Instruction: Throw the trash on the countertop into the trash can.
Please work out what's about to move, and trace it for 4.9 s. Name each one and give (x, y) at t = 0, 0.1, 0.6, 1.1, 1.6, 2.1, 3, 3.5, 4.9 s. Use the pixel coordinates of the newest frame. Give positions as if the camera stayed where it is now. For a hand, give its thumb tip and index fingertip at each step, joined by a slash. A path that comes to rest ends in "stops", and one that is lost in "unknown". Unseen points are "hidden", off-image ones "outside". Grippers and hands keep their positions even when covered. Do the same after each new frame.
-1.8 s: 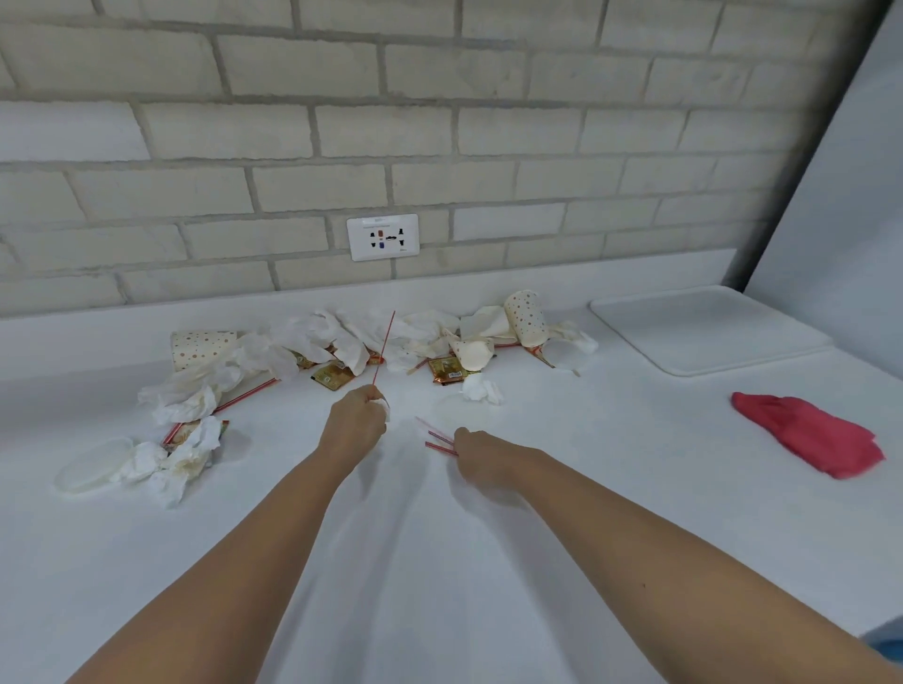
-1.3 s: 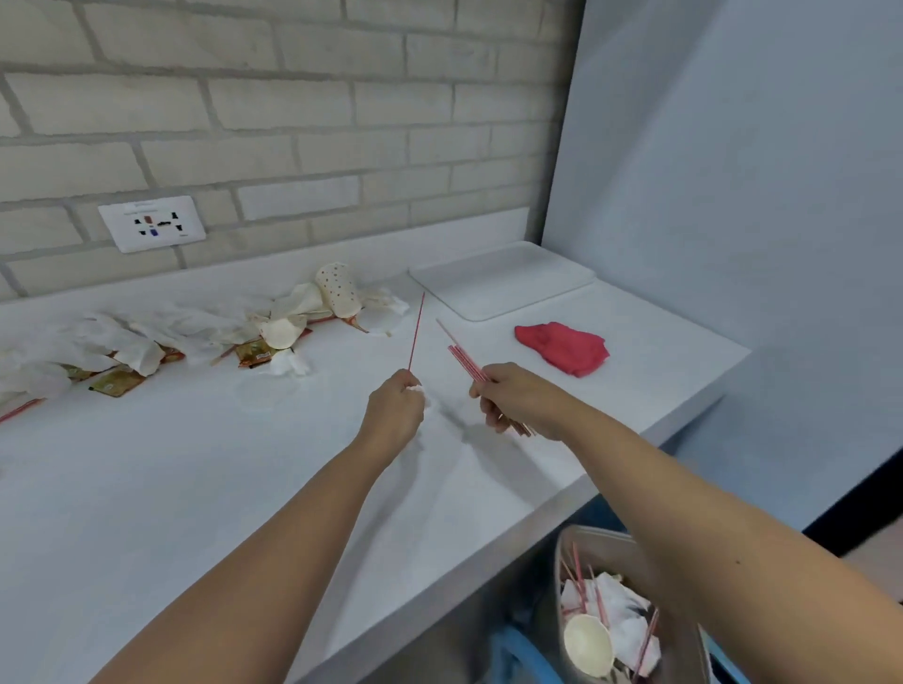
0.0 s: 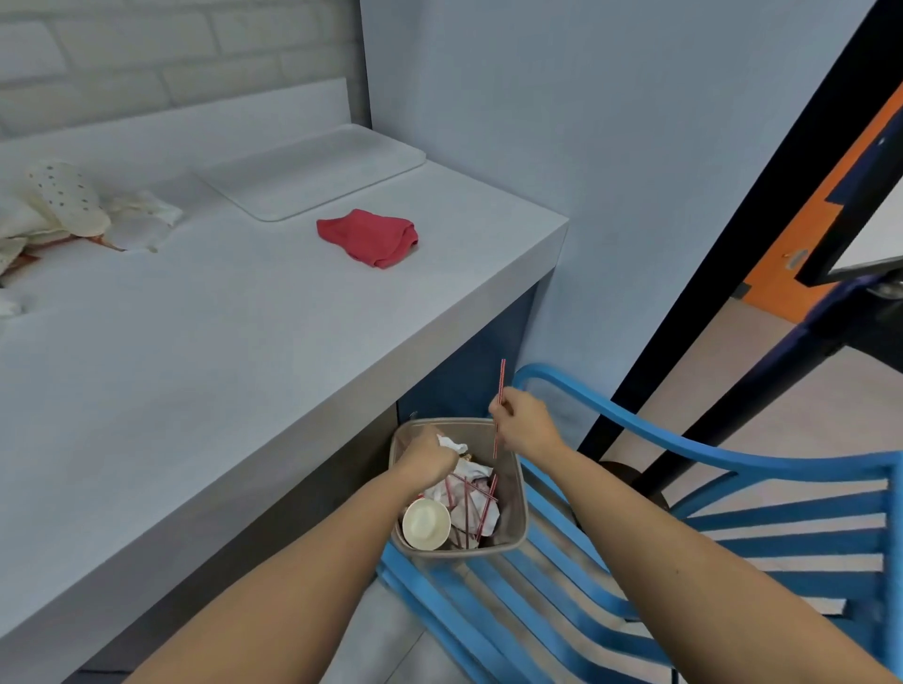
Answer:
bunch of red straws: (501, 395) (494, 422) hidden hidden hidden hidden hidden hidden hidden
left hand: (454, 460)/(447, 444) (463, 449)/(438, 430) (445, 387)/(431, 365) (218, 319)/(222, 304) outside outside outside outside outside/(12, 337)
right hand: (496, 401)/(496, 417) (492, 429)/(495, 445) (459, 423)/(453, 429) (253, 376)/(274, 372) outside outside outside outside (23, 299)/(26, 281)

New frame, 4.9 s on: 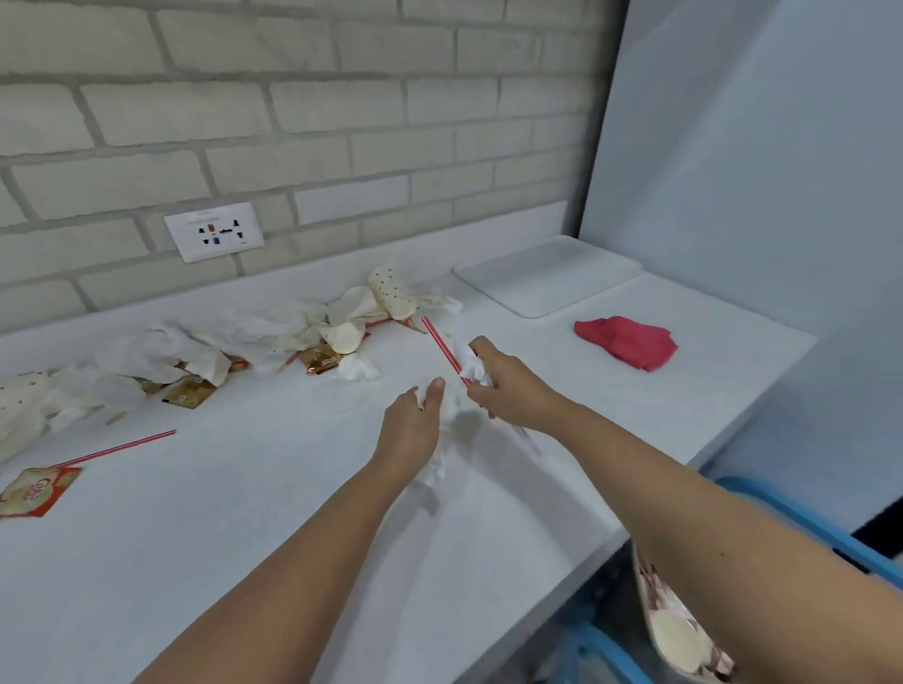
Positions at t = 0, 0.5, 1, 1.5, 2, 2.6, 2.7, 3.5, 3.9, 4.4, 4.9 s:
crumpled white tissue: (435, 458) (760, 530) (708, 593) (712, 592) (712, 592) hidden hidden hidden hidden hidden hidden
white tissue bunched with red straw and plastic utensil: (466, 374) (797, 454) (772, 600) (737, 619) (737, 619) hidden hidden hidden hidden hidden hidden
limp white tissue: (28, 420) (28, 420) (28, 420) (28, 420) (28, 420) (28, 420) (28, 420) (28, 420) (28, 420) (55, 392) (2, 393)
left hand: (439, 373)/(431, 404) (787, 460)/(769, 493) (728, 558)/(705, 568) (716, 553)/(683, 549) (779, 485)/(794, 497) (500, 376)/(497, 387) (440, 383)/(437, 394) (59, 447)/(68, 448) (7, 426)/outside (29, 392)/(28, 406) outside
right hand: (472, 383)/(471, 369) (784, 453)/(795, 445) (773, 612)/(769, 590) (758, 590)/(748, 566) (766, 542)/(761, 537) (519, 451)/(534, 446) (463, 454)/(478, 448) (159, 464)/(177, 456) (185, 394)/(191, 392) (158, 343)/(147, 332) (152, 343)/(144, 344)

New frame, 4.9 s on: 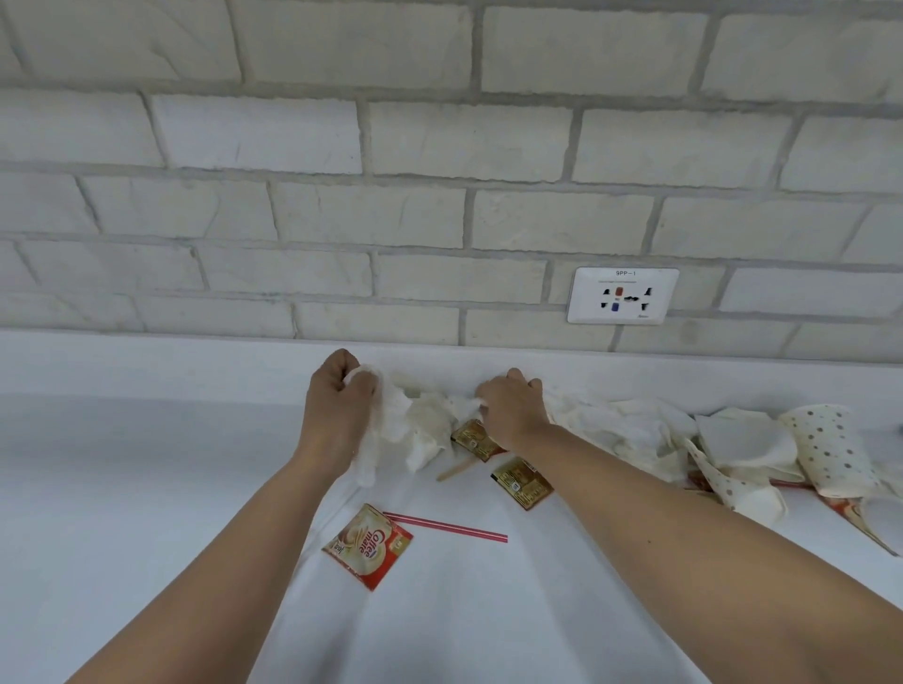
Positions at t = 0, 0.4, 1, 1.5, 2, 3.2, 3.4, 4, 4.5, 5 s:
limp white tissue: (372, 423) (380, 441) (694, 636) hidden hidden hidden hidden hidden hidden hidden
long white tissue: (476, 405) (572, 383) outside hidden hidden hidden hidden hidden hidden hidden
red double straw: (446, 526) (446, 526) (446, 526) (446, 526) (446, 526) (446, 526) (446, 526) (446, 526) (446, 526) (429, 518)
left hand: (361, 383)/(351, 387) (365, 393)/(378, 383) (694, 447)/(713, 536) outside unknown
right hand: (488, 398)/(477, 393) (577, 316)/(567, 328) outside unknown

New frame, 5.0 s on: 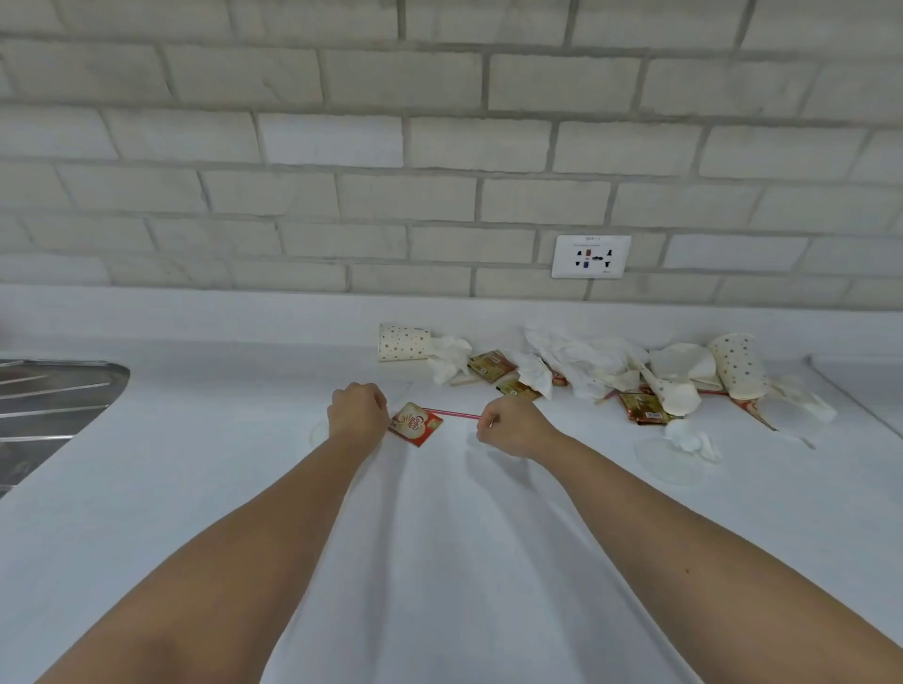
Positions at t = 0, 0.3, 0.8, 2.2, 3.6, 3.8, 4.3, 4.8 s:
red double straw: (453, 413) (439, 416) hidden (485, 442) outside outside hidden hidden
red and cream creamer packet: (415, 423) (415, 423) (415, 441) (520, 498) outside outside outside outside
round translucent plastic lid: (320, 436) (320, 436) (320, 436) (362, 444) outside outside stops
white plastic fork: hidden hidden hidden (362, 400) outside outside outside outside
left hand: (368, 402)/(380, 401) (382, 407)/(377, 404) (397, 405)/(395, 410) (368, 426)/(346, 429) outside outside outside outside
right hand: (482, 430)/(478, 435) (418, 412)/(434, 400) (428, 419)/(422, 424) (497, 461)/(501, 460) outside outside outside outside

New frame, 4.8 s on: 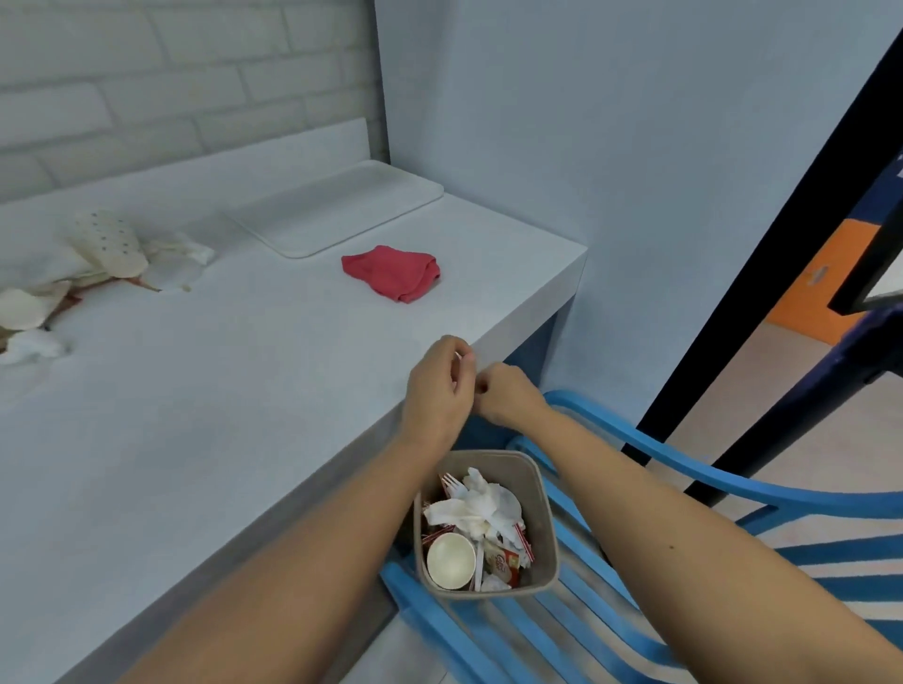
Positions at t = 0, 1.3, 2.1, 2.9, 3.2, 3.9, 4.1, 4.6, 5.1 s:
polka-dot paper cup: outside outside outside outside outside outside outside (179, 284) (461, 416)
white tissue wad: outside outside outside outside outside outside outside (260, 310) (526, 505)
gold foil packet: outside outside outside outside outside outside outside (224, 286) (495, 456)
left hand: (466, 352)/(470, 357) outside outside outside outside outside outside (175, 244)/(203, 228) (448, 403)/(468, 371)
right hand: (465, 397)/(482, 411) outside outside outside outside outside outside (252, 317)/(270, 300) (490, 483)/(503, 464)

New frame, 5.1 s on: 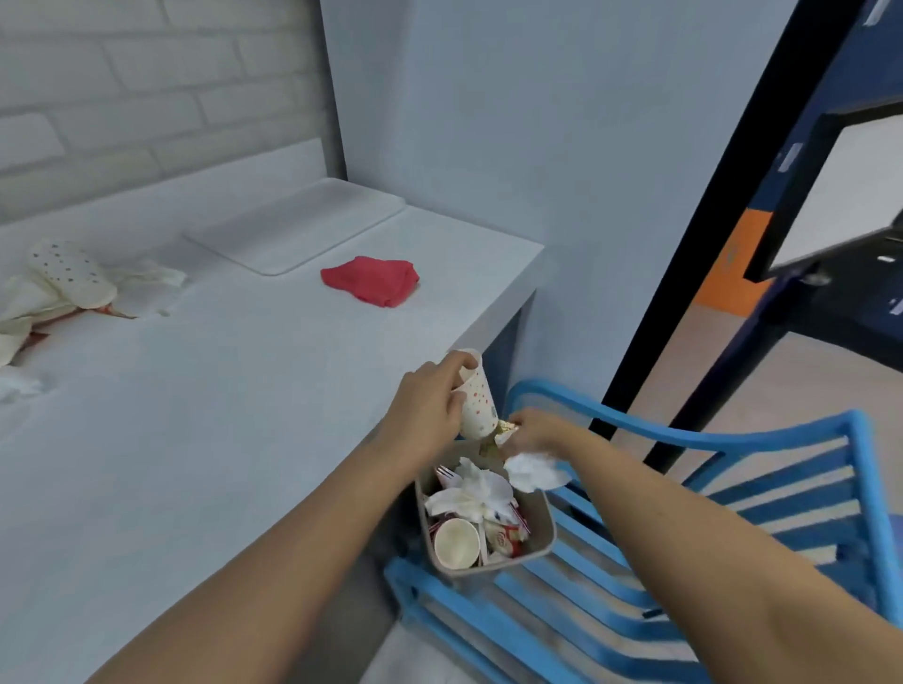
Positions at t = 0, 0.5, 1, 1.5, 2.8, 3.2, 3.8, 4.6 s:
polka-dot paper cup: (476, 396) (482, 448) (465, 522) (462, 544) hidden hidden hidden hidden
white tissue wad: (535, 471) (512, 512) (512, 512) (512, 512) hidden hidden hidden hidden
gold foil packet: (499, 434) (476, 496) hidden hidden hidden hidden hidden hidden
left hand: (460, 388)/(474, 358) (468, 457)/(480, 447) (459, 443)/(469, 424) (435, 421)/(445, 403) outside outside outside outside
right hand: (495, 461)/(503, 445) (480, 401)/(472, 413) (484, 493)/(474, 498) (464, 493)/(456, 486) outside outside outside outside

